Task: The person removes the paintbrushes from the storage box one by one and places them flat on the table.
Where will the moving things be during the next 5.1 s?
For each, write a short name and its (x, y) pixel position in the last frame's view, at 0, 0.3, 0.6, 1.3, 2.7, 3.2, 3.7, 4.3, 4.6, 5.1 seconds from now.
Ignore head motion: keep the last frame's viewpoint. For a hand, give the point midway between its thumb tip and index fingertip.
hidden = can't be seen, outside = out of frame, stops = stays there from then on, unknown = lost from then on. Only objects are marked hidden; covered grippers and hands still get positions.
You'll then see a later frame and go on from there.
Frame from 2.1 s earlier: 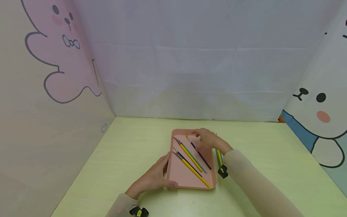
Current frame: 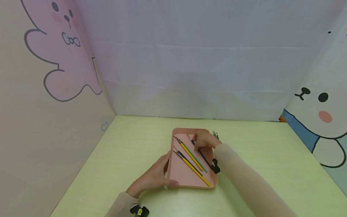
dark blue paintbrush: (200, 152) (199, 150) (200, 147) (207, 144) (227, 150) stops
right hand: (194, 146) (193, 142) (194, 139) (203, 135) (223, 141) (223, 142) stops

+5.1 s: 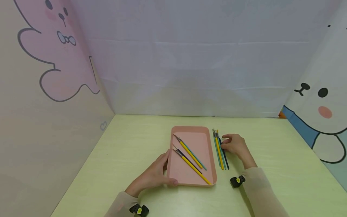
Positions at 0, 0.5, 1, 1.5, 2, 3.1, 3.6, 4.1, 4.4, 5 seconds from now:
right hand: (221, 142) (220, 139) (219, 137) (214, 136) (205, 137) (188, 143) (186, 146) (186, 146) (188, 146) (189, 142)

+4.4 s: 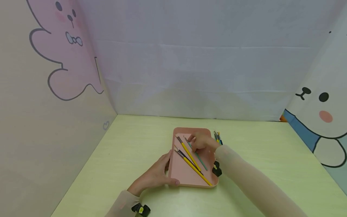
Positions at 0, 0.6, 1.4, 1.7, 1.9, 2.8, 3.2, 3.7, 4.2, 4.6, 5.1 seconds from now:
thin teal paintbrush: (196, 154) (197, 152) (205, 144) (214, 143) (218, 145) (230, 148) (230, 149) (229, 149) (228, 150) stops
right hand: (189, 147) (191, 143) (201, 133) (211, 133) (215, 133) (228, 138) (228, 140) (226, 141) stops

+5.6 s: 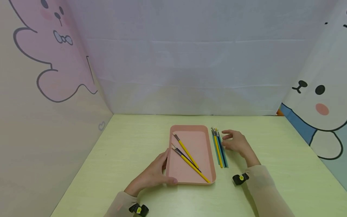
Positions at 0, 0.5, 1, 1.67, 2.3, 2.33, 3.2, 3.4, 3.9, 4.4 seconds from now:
right hand: (221, 138) (218, 134) (215, 132) (203, 135) (184, 138) (184, 138) (181, 144) (181, 145) (181, 144) (183, 140)

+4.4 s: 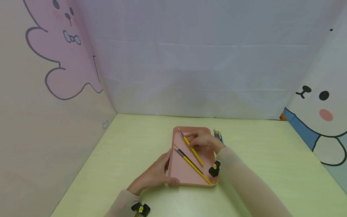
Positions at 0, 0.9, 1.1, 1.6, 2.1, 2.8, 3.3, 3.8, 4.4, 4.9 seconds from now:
yellow flat paintbrush: (191, 147) (208, 137) (214, 138) (224, 140) (230, 145) (231, 149) (230, 150) (228, 151) (228, 148) (228, 148)
right hand: (186, 141) (204, 130) (210, 130) (221, 133) (227, 137) (226, 142) (226, 143) (225, 142) (225, 141) (218, 135)

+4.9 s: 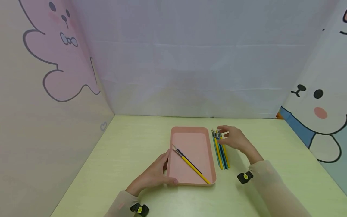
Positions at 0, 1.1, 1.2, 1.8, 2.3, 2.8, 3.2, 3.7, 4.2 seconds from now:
thin black paintbrush: (188, 159) (188, 159) (188, 159) (188, 159) (188, 159) (191, 156) (192, 154) (196, 148) (205, 142)
right hand: (216, 134) (191, 139) (189, 141) (184, 149) (183, 152) (185, 150) (185, 149) (190, 139) (201, 133)

